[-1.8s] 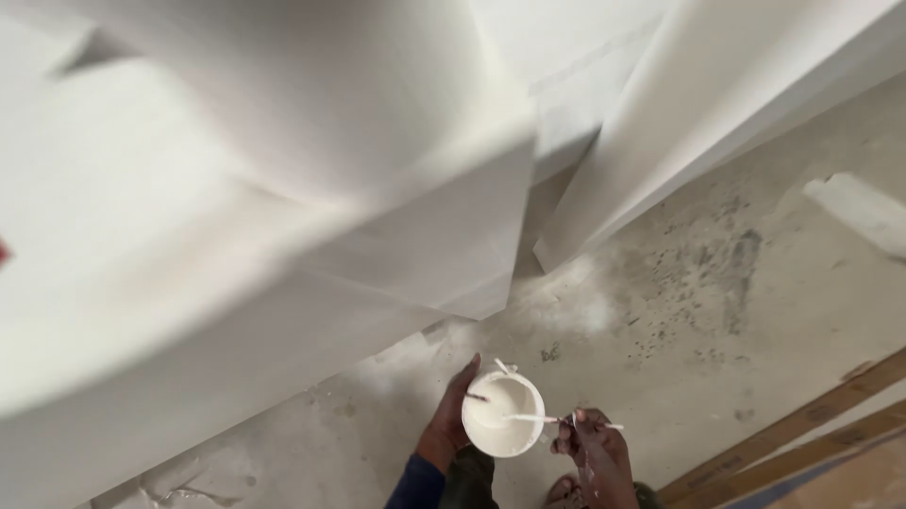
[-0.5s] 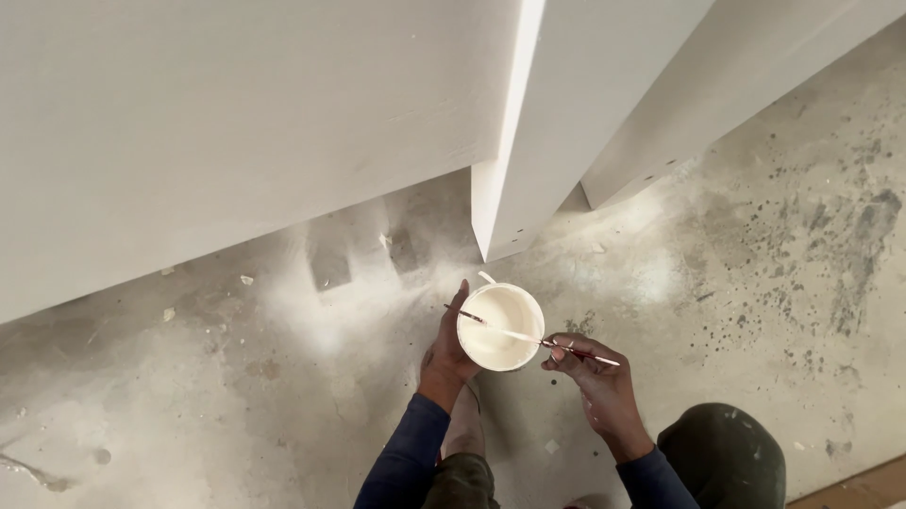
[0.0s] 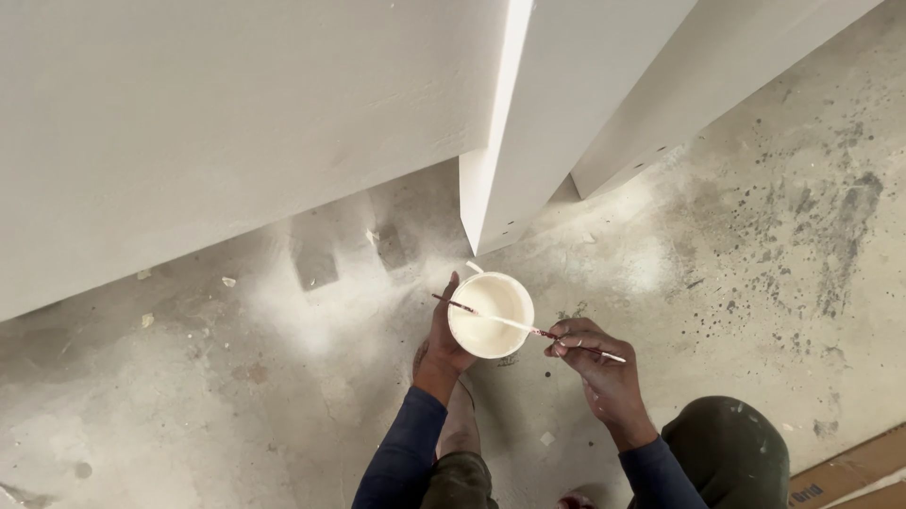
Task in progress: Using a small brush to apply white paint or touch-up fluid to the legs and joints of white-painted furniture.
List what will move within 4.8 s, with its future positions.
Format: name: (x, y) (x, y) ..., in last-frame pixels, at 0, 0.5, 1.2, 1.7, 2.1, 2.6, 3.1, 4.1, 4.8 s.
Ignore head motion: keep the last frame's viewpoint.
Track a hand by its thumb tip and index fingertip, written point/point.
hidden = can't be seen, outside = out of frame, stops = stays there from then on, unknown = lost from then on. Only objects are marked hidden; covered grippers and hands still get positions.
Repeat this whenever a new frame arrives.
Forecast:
white paint cup: (490, 315) (490, 319) (481, 329) (481, 334) (483, 336) (482, 338) stops
small paintbrush with red and white handle: (555, 336) (569, 282) (565, 266) (557, 269) (555, 279) (552, 281) (550, 284) (549, 283) (552, 294)
left hand: (451, 278)/(486, 282) (455, 281)/(489, 286) (444, 294)/(477, 297) (445, 297)/(478, 300) (445, 299)/(480, 303) (443, 300)/(477, 304) stops
right hand: (562, 353)/(560, 344) (573, 296)/(575, 286) (569, 280)/(573, 270) (556, 280)/(559, 265) (545, 286)/(550, 270) (545, 285)/(553, 269) (544, 287)/(551, 272) (542, 286)/(551, 272) (545, 301)/(553, 290)

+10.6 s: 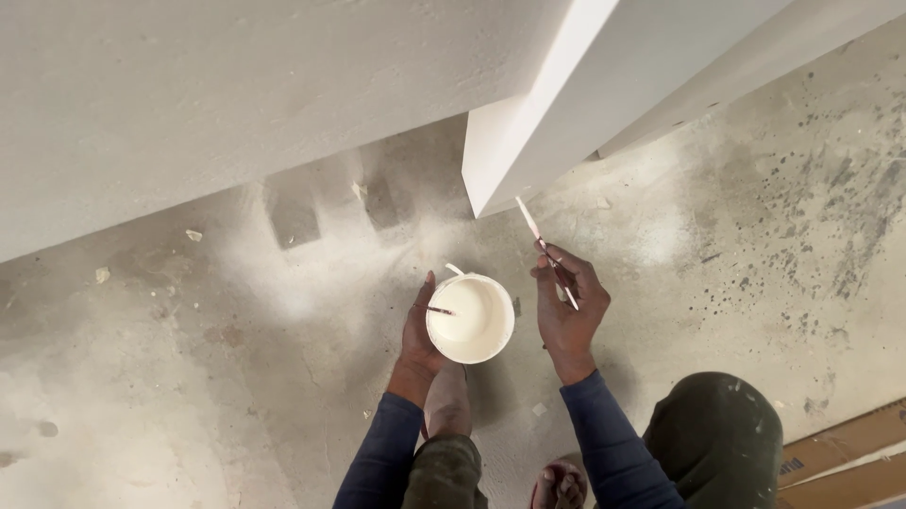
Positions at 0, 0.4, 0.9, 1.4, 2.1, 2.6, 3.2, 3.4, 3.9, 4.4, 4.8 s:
white paint cup: (470, 318) (468, 318) (465, 318) (458, 323) (461, 323) (459, 322) (456, 327) (460, 327) (472, 332) (493, 329) (516, 332)
small paintbrush with red and white handle: (546, 253) (555, 256) (598, 246) (588, 175) (574, 184) (607, 225) (647, 274) (702, 356) (729, 348) (770, 337) (604, 370)
left hand: (426, 274)/(461, 275) (426, 274)/(462, 276) (425, 278)/(460, 279) (418, 282)/(454, 285) (420, 281)/(459, 283) (418, 282)/(454, 284) (417, 286)/(453, 287) (420, 286)/(462, 286) (440, 285)/(482, 288) (464, 280)/(497, 289) (485, 277)/(521, 288)
right hand: (539, 260)/(547, 245) (549, 266)/(556, 248) (622, 232)/(594, 242) (535, 189)/(564, 183) (513, 209)/(557, 161) (505, 198)/(543, 152) (653, 351)/(647, 279) (712, 433)/(680, 337) (743, 414)/(729, 368) (791, 318)/(752, 310) (611, 370)/(591, 360)

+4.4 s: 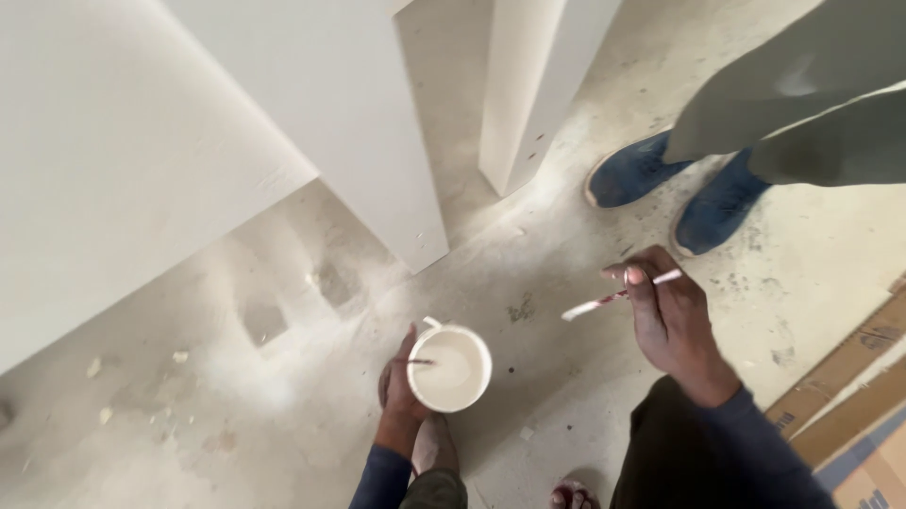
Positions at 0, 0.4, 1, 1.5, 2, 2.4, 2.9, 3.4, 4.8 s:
white paint cup: (449, 368) (464, 363) (466, 358) (467, 353) (467, 350) (470, 340) (520, 326) (529, 274) (520, 257)
small paintbrush with red and white handle: (621, 294) (518, 365) (503, 362) (515, 353) (532, 339) (542, 335) (620, 338) (627, 281) (587, 175)
left hand: (410, 331)/(444, 332) (423, 322)/(459, 323) (426, 318)/(460, 322) (426, 314)/(460, 318) (427, 308)/(462, 313) (432, 297)/(473, 304) (487, 272)/(537, 279) (499, 226)/(538, 236) (488, 219)/(518, 229)
right hand: (621, 274)/(609, 278) (521, 362)/(509, 361) (499, 376)/(496, 358) (513, 370)/(503, 355) (536, 341)/(535, 341) (562, 330)/(547, 332) (644, 347)/(633, 337) (646, 296)/(636, 283) (603, 186)/(598, 178)

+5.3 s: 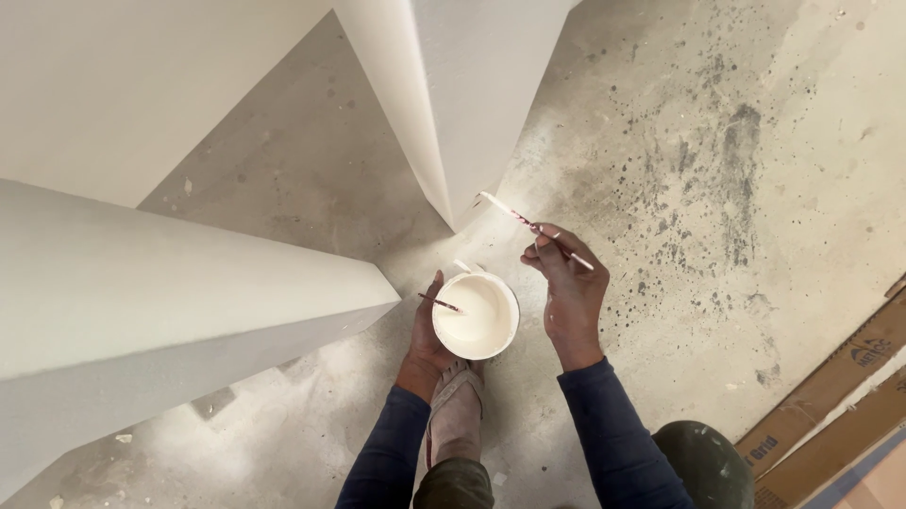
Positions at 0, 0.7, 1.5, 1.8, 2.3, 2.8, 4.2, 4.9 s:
white paint cup: (474, 315) (479, 327) (477, 332) (477, 333) (476, 334) (475, 337) (476, 331) (482, 334)
small paintbrush with red and white handle: (537, 230) (523, 245) (512, 250) (515, 250) (522, 247) (522, 245) (560, 339) (536, 351)
left hand: (436, 275)/(474, 281) (442, 284)/(480, 292) (439, 291)/(478, 297) stops
right hand: (543, 245)/(541, 229) (522, 257)/(525, 240) (511, 266)/(513, 248) (514, 263)/(517, 246) (519, 259)/(522, 243) (521, 255)/(523, 239) (565, 341)/(562, 333) (538, 358)/(537, 346)

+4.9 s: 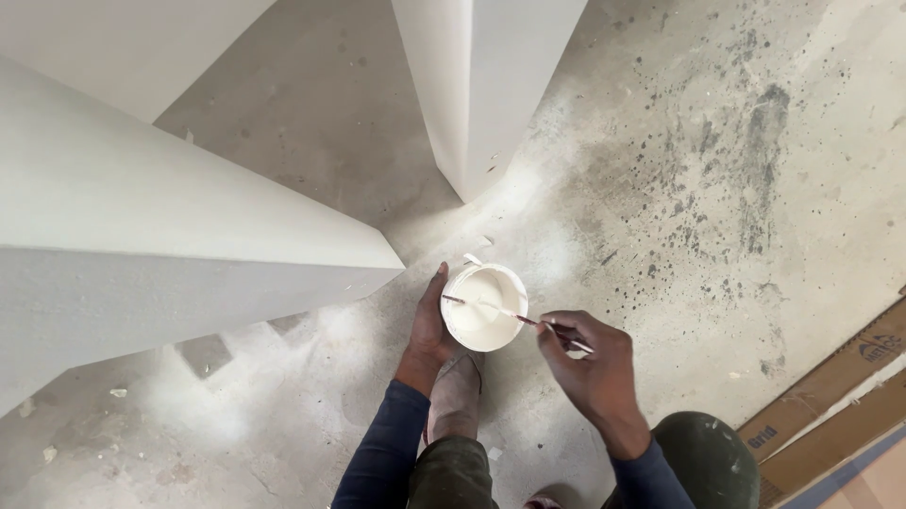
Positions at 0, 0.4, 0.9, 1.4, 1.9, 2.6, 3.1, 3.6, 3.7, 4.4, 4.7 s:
white paint cup: (484, 307) (479, 298) (472, 280) (467, 290) (470, 294) (470, 297) (468, 297) (470, 302) stops
small paintbrush with red and white handle: (539, 325) (560, 315) (549, 222) (540, 209) (532, 211) (519, 213) (521, 212) (530, 213) (522, 217) stops
left hand: (441, 266)/(476, 269) (436, 256)/(478, 260) (430, 247)/(466, 247) (426, 257)/(465, 258) (430, 259)/(468, 259) (429, 262)/(468, 263) (428, 264)/(467, 264) (431, 270)/(467, 271) stops
right hand: (542, 332)/(541, 320) (583, 313)/(574, 308) (570, 230)/(564, 226) (557, 218)/(554, 213) (540, 223)/(541, 213) (520, 231)/(520, 218) (521, 231)/(520, 217) (527, 231)/(524, 215) (527, 230)/(526, 214) (523, 233)/(523, 214) (519, 232)/(521, 211)

